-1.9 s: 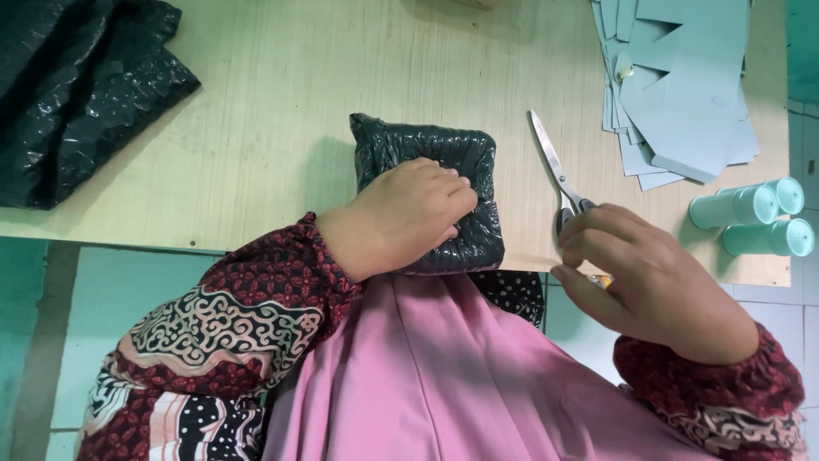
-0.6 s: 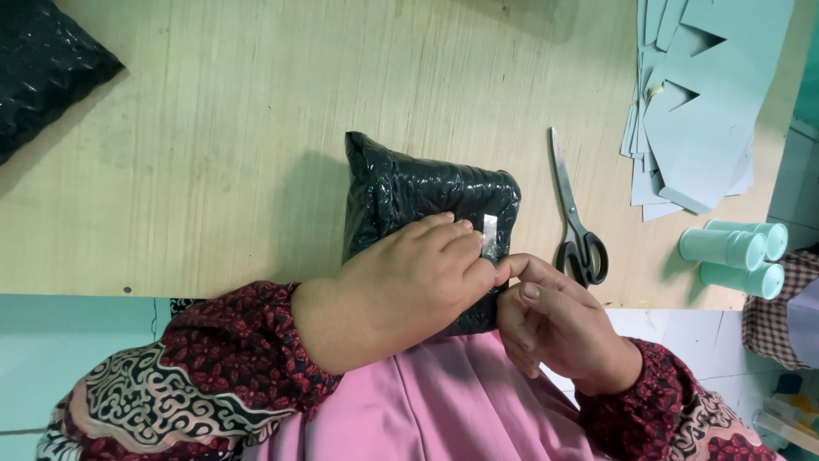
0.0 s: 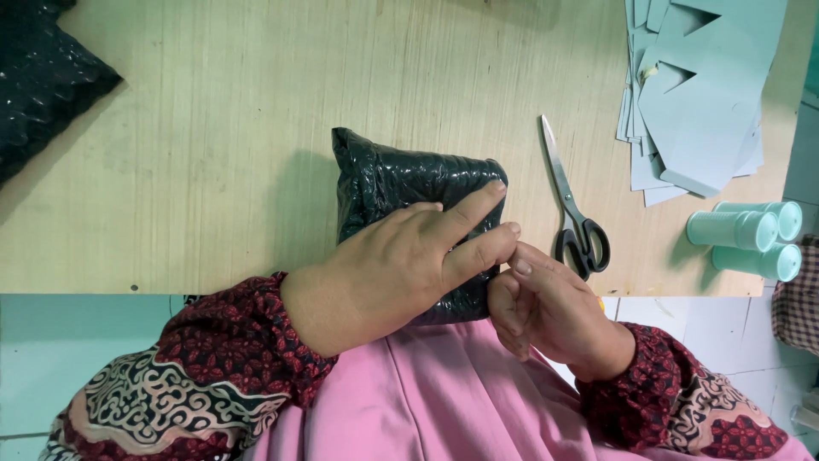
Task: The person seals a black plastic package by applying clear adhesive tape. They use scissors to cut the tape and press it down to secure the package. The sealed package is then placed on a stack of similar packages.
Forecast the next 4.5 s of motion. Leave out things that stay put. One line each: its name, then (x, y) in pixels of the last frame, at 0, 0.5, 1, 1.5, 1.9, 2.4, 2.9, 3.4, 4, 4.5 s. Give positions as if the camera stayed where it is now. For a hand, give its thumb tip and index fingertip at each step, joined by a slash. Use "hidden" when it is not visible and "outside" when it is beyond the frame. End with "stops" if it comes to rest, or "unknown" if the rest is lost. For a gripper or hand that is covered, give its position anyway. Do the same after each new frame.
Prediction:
left hand: (452, 246)/(506, 230) (469, 252)/(485, 241) (466, 252)/(455, 266) (440, 261)/(430, 281) (438, 259)/(441, 269) (442, 263)/(441, 273) (443, 258)/(438, 273) (456, 248)/(451, 257) (460, 248)/(444, 260) (458, 269)/(475, 273)
right hand: (515, 261)/(472, 261) (513, 265)/(480, 269) (523, 283)/(484, 267) (520, 286)/(487, 267) (520, 296)/(479, 269) (503, 334)/(498, 305) (480, 274)/(481, 275) (480, 285)/(479, 281) (457, 323)/(471, 289) (458, 349)/(474, 291)

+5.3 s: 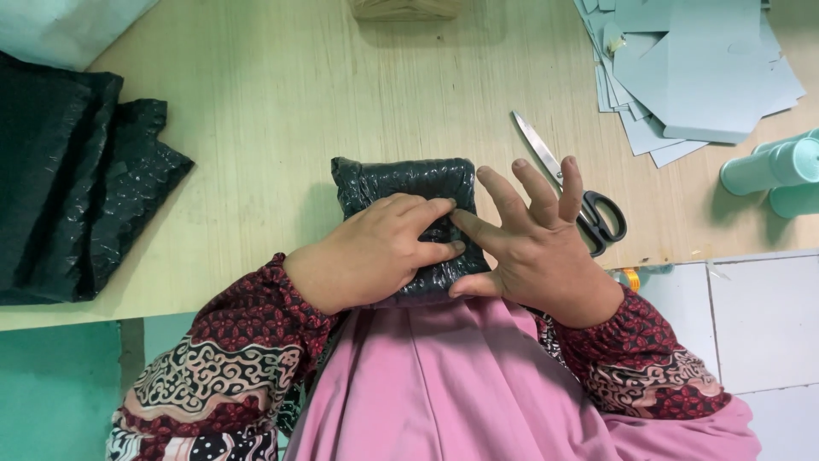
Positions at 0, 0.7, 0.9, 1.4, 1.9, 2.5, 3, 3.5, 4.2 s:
left hand: (422, 259)/(456, 250) (444, 261)/(453, 250) (441, 255)/(458, 249) (411, 244)/(443, 229) (418, 245)/(460, 203) (385, 262)/(385, 212) (389, 285)/(385, 227) (386, 302)/(392, 259) (386, 285)/(387, 240)
right hand: (447, 301)/(453, 213) (440, 283)/(450, 193) (464, 277)/(451, 191) (475, 318)/(466, 240) (452, 306)/(454, 269) (453, 315)/(456, 227) (448, 312)/(451, 232) (445, 344)/(435, 258) (399, 354)/(392, 264)

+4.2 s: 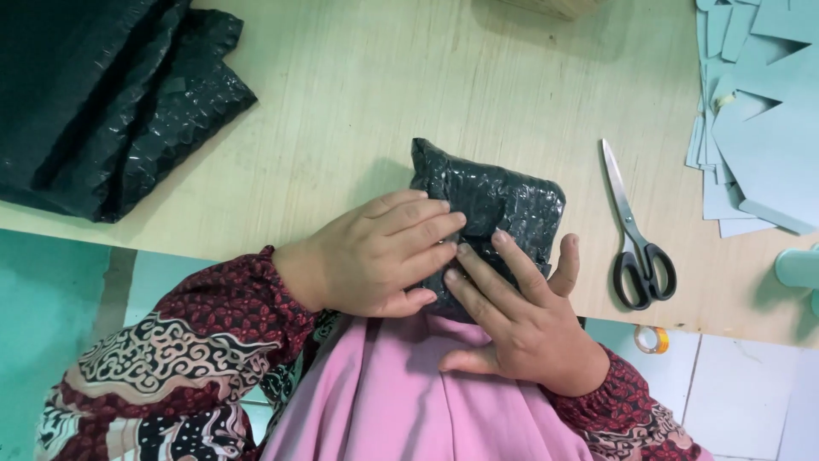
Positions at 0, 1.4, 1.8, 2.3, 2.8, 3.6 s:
black plastic-wrapped package: (482, 236) (485, 264) (485, 266) (489, 265) (481, 249) (514, 193)
left hand: (436, 294)/(451, 248) (451, 330)/(459, 278) (451, 317)/(456, 277) (406, 329)/(460, 297) (410, 318)/(460, 252) (444, 232)/(454, 139)
right hand: (434, 370)/(450, 275) (485, 327)/(515, 291) (468, 320)/(513, 286) (495, 332)/(540, 311) (496, 321)/(521, 270) (507, 225)/(534, 157)

